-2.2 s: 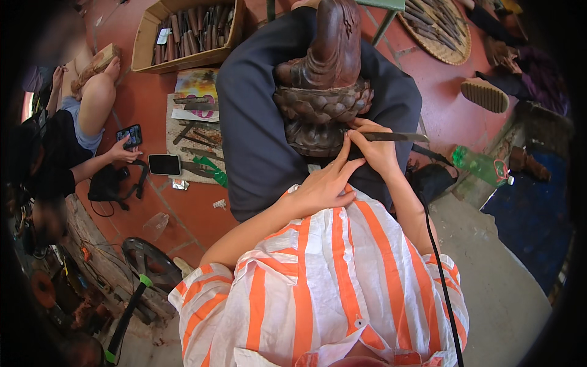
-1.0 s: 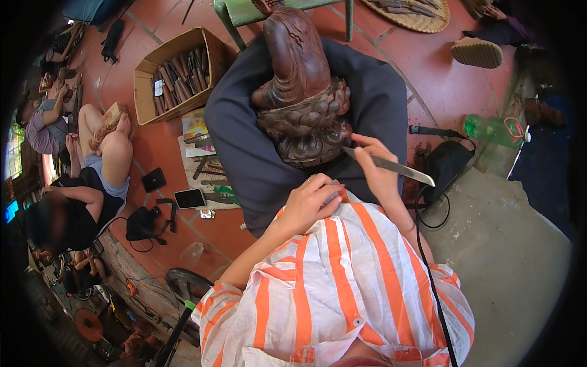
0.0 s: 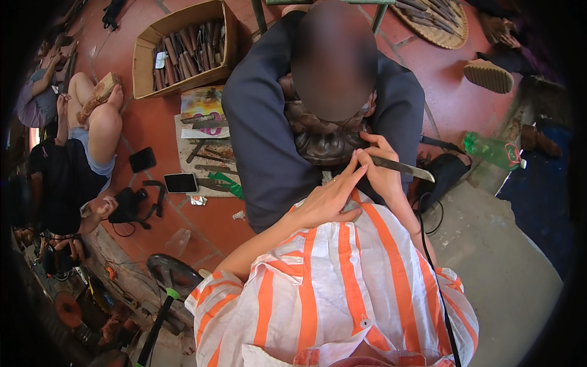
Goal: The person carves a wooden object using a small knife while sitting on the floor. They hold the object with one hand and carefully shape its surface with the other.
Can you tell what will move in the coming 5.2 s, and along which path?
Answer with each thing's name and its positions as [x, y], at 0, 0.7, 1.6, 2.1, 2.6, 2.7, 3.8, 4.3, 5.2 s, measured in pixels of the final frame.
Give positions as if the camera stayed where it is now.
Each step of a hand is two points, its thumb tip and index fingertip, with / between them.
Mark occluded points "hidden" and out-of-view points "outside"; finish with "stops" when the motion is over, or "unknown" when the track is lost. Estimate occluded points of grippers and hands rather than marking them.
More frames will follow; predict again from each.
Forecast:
flat steel carving knife: [395, 166] [397, 158] [397, 146] [395, 144] [392, 144] [395, 140] [396, 154] [396, 148] [417, 158]
left hand: [356, 210]/[365, 161] [361, 205]/[369, 157] [363, 204]/[368, 157] [362, 209]/[368, 162] [362, 205]/[371, 160] [362, 201]/[370, 155] [362, 205]/[370, 161] [362, 203]/[370, 158] [329, 186]/[332, 156]
right hand: [360, 152]/[359, 151] [364, 146]/[361, 145] [362, 142]/[359, 140] [360, 147]/[359, 144] [360, 146]/[357, 144] [361, 142]/[360, 140] [360, 147]/[359, 144] [360, 144]/[359, 143] [404, 133]/[396, 129]

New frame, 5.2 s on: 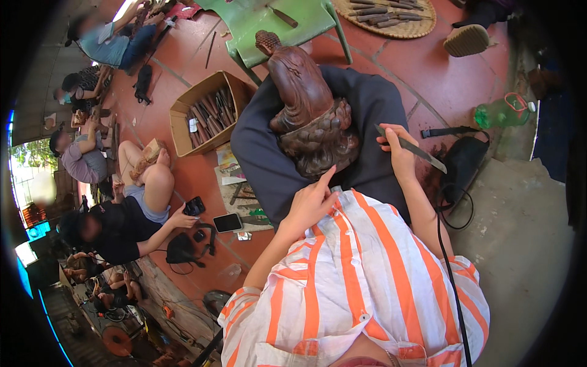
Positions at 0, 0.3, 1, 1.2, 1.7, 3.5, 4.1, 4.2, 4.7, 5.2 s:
dark wooden Buddha statue: [310, 112] [310, 112] [310, 112] [307, 106] [325, 118] [322, 135] [318, 139] [320, 139] [325, 140] [340, 148]
left hand: [336, 196]/[333, 169] [346, 187]/[333, 155] [311, 130]/[304, 105] [273, 61]/[260, 40] [296, 35]/[289, 37] [315, 203]/[309, 202] [321, 202]/[327, 209] [325, 200]/[330, 202] [367, 197]/[379, 209] [380, 204]/[383, 204]
right hand: [388, 130]/[382, 129] [386, 130]/[381, 131] [388, 129]/[383, 128] [391, 128]/[386, 128] [402, 127]/[393, 127] [355, 117]/[357, 105] [347, 107]/[346, 98] [350, 108]/[348, 98] [340, 96]/[334, 84] [340, 113]/[339, 96]

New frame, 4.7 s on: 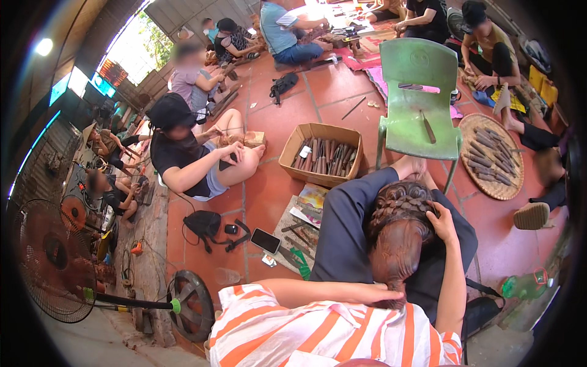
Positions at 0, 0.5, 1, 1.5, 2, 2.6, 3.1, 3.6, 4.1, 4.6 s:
dark wooden Buddha statue: [399, 237] [404, 249] stops
flat steel carving knife: hidden hidden [489, 228] [482, 209] [474, 216] [475, 218] [476, 218] [474, 217] stops
left hand: [405, 292]/[402, 309] [405, 306]/[404, 309] [389, 230]/[392, 231] [399, 190]/[400, 187] [400, 200]/[390, 198] [402, 197]/[389, 199] [401, 195]/[393, 196] [374, 141]/[380, 150] [384, 139]/[393, 146] [387, 166]/[395, 171]
right hand: [427, 213]/[428, 201] [422, 224]/[427, 212] [499, 213]/[504, 198] [499, 210]/[489, 205] [480, 206]/[472, 207] [476, 205]/[470, 204] [471, 204]/[468, 209] [471, 204]/[467, 207] stops

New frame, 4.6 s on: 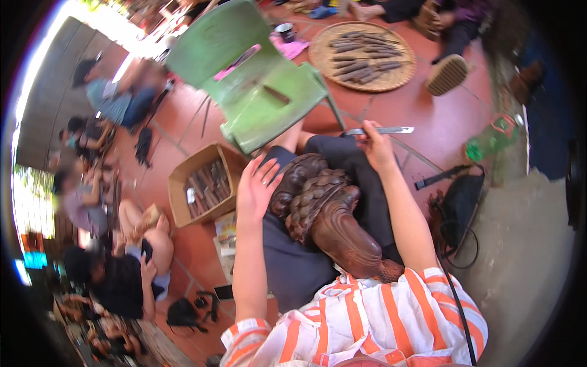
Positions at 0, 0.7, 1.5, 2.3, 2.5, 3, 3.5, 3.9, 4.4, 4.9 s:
flat steel carving knife: [379, 131] [379, 132] [381, 131] [375, 132] [373, 132] [390, 185] [395, 206] [398, 192] stops
left hand: [248, 162]/[263, 157] outside [135, 363]/[140, 337] unknown
right hand: [366, 121]/[364, 125] [362, 122]/[361, 129] [367, 120]/[356, 123] [358, 123]/[349, 127] [356, 123]/[346, 127] [364, 172]/[360, 165] [368, 191]/[365, 187] [380, 178]/[375, 174] [385, 178]/[379, 175] [381, 179]/[375, 175]

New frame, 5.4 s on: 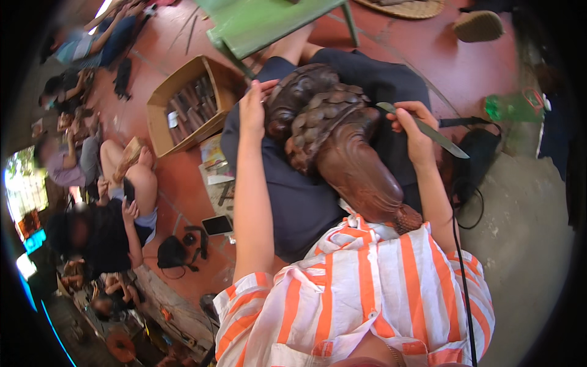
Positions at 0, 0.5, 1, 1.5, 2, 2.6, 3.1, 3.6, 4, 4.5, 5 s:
dark wooden Buddha statue: [340, 138] [339, 140] [350, 145] stops
flat steel carving knife: [424, 128] [413, 118] [352, 89] [353, 89] [363, 92] [362, 89] [365, 89] [359, 86] [357, 82] [363, 82] [363, 83]
left hand: [253, 79]/[276, 82] [274, 75]/[283, 82] [291, 64]/[301, 75] [295, 63]/[303, 73] [297, 63]/[302, 74] [296, 63]/[301, 75] [295, 63]/[301, 75] [294, 64]/[300, 76] stops
right hand: [400, 109]/[395, 105] [380, 100]/[380, 99] [309, 90]/[317, 84] [312, 87]/[315, 86] [322, 89]/[326, 88] [322, 90]/[324, 84] [325, 89]/[329, 84] [322, 86]/[324, 84] [318, 85]/[320, 85] [324, 85]/[327, 86] [324, 84]/[326, 85]

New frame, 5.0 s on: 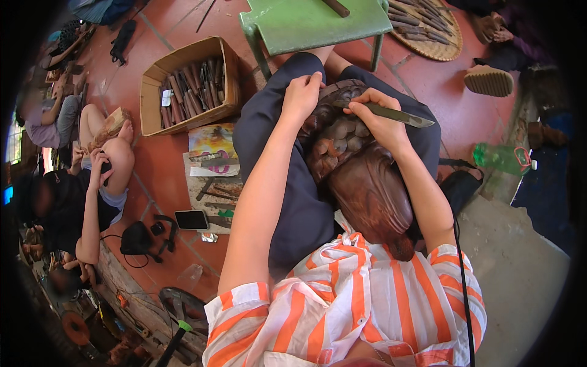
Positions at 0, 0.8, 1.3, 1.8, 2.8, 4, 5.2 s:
flat steel carving knife: [388, 113] [379, 105] [377, 104] [378, 104] [385, 106] stops

